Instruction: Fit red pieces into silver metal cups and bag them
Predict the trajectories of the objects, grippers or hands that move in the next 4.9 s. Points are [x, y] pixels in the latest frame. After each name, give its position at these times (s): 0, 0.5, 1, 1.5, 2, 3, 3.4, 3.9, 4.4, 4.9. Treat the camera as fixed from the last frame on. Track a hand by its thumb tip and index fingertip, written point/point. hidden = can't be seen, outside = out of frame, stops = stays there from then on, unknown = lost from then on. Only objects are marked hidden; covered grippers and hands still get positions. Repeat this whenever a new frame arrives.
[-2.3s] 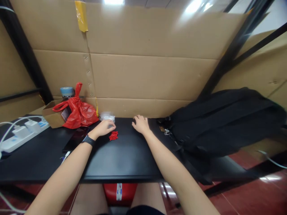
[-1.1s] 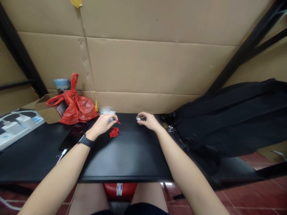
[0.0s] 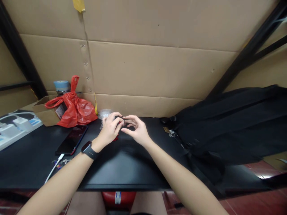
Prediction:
silver metal cup: [124, 122] [124, 122] [124, 126] [134, 143] stops
silver metal cup: hidden hidden hidden hidden [141, 125] [135, 121] [127, 124] stops
small red piece: hidden hidden [124, 126] [135, 142] stops
small red piece: hidden hidden hidden hidden hidden [119, 124] [124, 124] stops
left hand: [121, 123]/[123, 124] [122, 123]/[122, 123] [125, 130]/[126, 125] [115, 125]/[116, 126] [116, 132]/[116, 132] [118, 125]/[119, 123] [122, 124]/[123, 123] [124, 127]/[126, 126] stops
right hand: [122, 131]/[126, 119] [126, 123]/[125, 126] [128, 124]/[128, 127] [133, 136]/[134, 138] [141, 128]/[140, 125] [134, 125]/[135, 119] [129, 129]/[128, 119] stops

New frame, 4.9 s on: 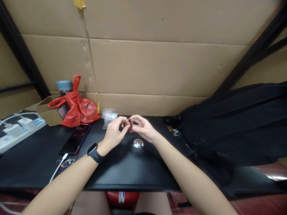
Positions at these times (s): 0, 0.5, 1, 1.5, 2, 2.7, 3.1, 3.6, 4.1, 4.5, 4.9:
silver metal cup: [138, 143] [138, 143] [138, 143] [138, 143] [138, 143] [138, 143] [138, 143] [138, 143] [137, 144] [138, 138] [129, 125]
small red piece: [139, 142] [139, 142] [139, 142] [139, 142] [139, 142] [139, 142] [139, 142] [139, 142] [136, 135] [133, 130] [131, 125]
left hand: [128, 126]/[128, 124] [129, 126]/[129, 126] [128, 127]/[121, 121] [128, 131]/[123, 124] [129, 126]/[121, 121] [131, 128]/[127, 119] [129, 129]/[127, 122] [129, 128]/[129, 127] [126, 127]/[126, 128] stops
right hand: [132, 130]/[131, 120] [131, 129]/[131, 119] [128, 135]/[130, 121] [127, 138]/[127, 124] [129, 128]/[129, 126] [130, 123]/[131, 127] [131, 123]/[131, 127] [130, 124]/[129, 127] [139, 148]/[138, 142] [139, 136]/[140, 137] [129, 125]/[130, 126]

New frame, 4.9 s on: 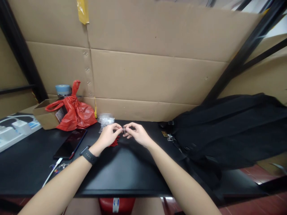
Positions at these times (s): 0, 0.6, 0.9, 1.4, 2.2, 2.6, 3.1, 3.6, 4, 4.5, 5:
silver metal cup: [125, 130] [129, 127] [132, 125] [139, 122] [136, 132] [133, 134] [133, 133] [130, 134] [130, 130] [130, 131] [127, 131]
silver metal cup: [123, 130] [127, 127] [130, 125] [137, 122] [135, 132] [132, 133] [132, 133] [129, 133] [130, 130] [130, 131] [127, 131]
small red piece: [123, 128] [125, 127] [128, 125] [135, 121] [134, 131] [132, 132] [133, 133] [131, 133] [131, 129] [130, 129] [128, 131]
small clear plastic bag: hidden [108, 129] [108, 128] [123, 125] [130, 131] [128, 129] [127, 130] [127, 130] [128, 131] [130, 135] [130, 134]
left hand: [122, 129]/[122, 131] [108, 131]/[109, 127] [105, 132]/[105, 131] [122, 129]/[122, 130] [129, 142]/[130, 138] [129, 143]/[131, 139] [129, 143]/[130, 138] [128, 145]/[131, 141] [128, 145]/[131, 142] [127, 142]/[127, 139] [129, 145]/[127, 138]
right hand: [125, 129]/[126, 130] [127, 131]/[127, 123] [129, 128]/[132, 124] [135, 125]/[138, 121] [134, 136]/[137, 132] [134, 138]/[138, 135] [133, 140]/[136, 136] [134, 139]/[133, 134] [130, 133]/[131, 130] [133, 137]/[133, 136] [139, 136]/[135, 135]

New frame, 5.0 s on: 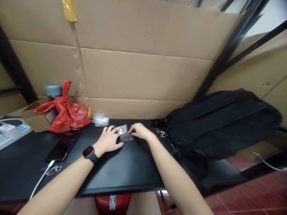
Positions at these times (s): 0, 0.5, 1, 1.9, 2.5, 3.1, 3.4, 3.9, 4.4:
small red piece: [122, 130] [122, 130] [123, 132] [125, 133] [126, 133] [127, 133] [126, 133] [126, 133] hidden
left hand: [123, 143]/[122, 137] [121, 140]/[120, 138] [117, 133]/[116, 138] [118, 135]/[121, 126] [117, 136]/[120, 129] [118, 137]/[122, 131] [119, 138]/[122, 132] [120, 139]/[123, 134] [120, 139]/[123, 135]
right hand: [133, 134]/[129, 134] [129, 133]/[128, 134] [127, 131]/[129, 136] [127, 134]/[123, 129] [127, 129]/[126, 126] [128, 136]/[126, 132] [128, 134]/[127, 131] [128, 135]/[126, 133] [125, 135]/[123, 132]

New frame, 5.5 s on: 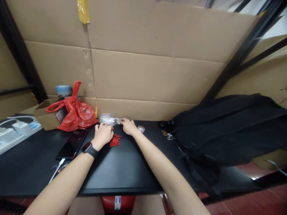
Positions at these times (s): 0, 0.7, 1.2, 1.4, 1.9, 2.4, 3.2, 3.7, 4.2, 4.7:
silver metal cup: [141, 129] [141, 129] [140, 128] [139, 126] [129, 127] [127, 125] [125, 125] [126, 126] [128, 133] [132, 140]
small red piece: hidden hidden [116, 132] [120, 131] [121, 127] [125, 126] hidden hidden [130, 132] [132, 138]
left hand: [112, 131]/[113, 131] [115, 134]/[116, 136] [116, 133]/[116, 134] [117, 132]/[117, 132] [121, 129]/[121, 126] [124, 127]/[123, 127] [123, 127]/[124, 127] [124, 129]/[124, 128] [125, 131]/[126, 127] [115, 132]/[121, 134]
right hand: [124, 126]/[119, 122] [141, 131]/[138, 128] [141, 130]/[139, 126] [138, 129]/[137, 125] [129, 133]/[128, 126] [129, 133]/[129, 121] [126, 131]/[127, 126] [127, 128]/[127, 130] [130, 130]/[131, 132] [138, 131]/[137, 129]

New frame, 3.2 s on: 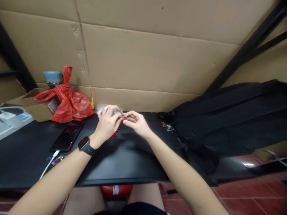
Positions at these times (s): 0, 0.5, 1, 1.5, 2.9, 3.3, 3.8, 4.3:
silver metal cup: [122, 116] [123, 117] [126, 125] [130, 131] stops
silver metal cup: hidden hidden hidden [139, 120] [124, 116] [123, 117] [123, 118] [124, 123]
small red piece: hidden hidden [128, 123] [130, 129] stops
left hand: [121, 118]/[121, 118] [122, 119]/[121, 119] [123, 122]/[124, 118] [113, 124]/[119, 125] [121, 118]/[120, 112] [121, 119]/[120, 113] [121, 119]/[119, 114] [125, 122]/[123, 113]
right hand: [124, 122]/[125, 117] [125, 119]/[125, 121] [129, 121]/[129, 123] [136, 122]/[136, 120] [125, 125]/[126, 113] [123, 126]/[125, 114] [125, 120]/[127, 115] [126, 119]/[128, 115]

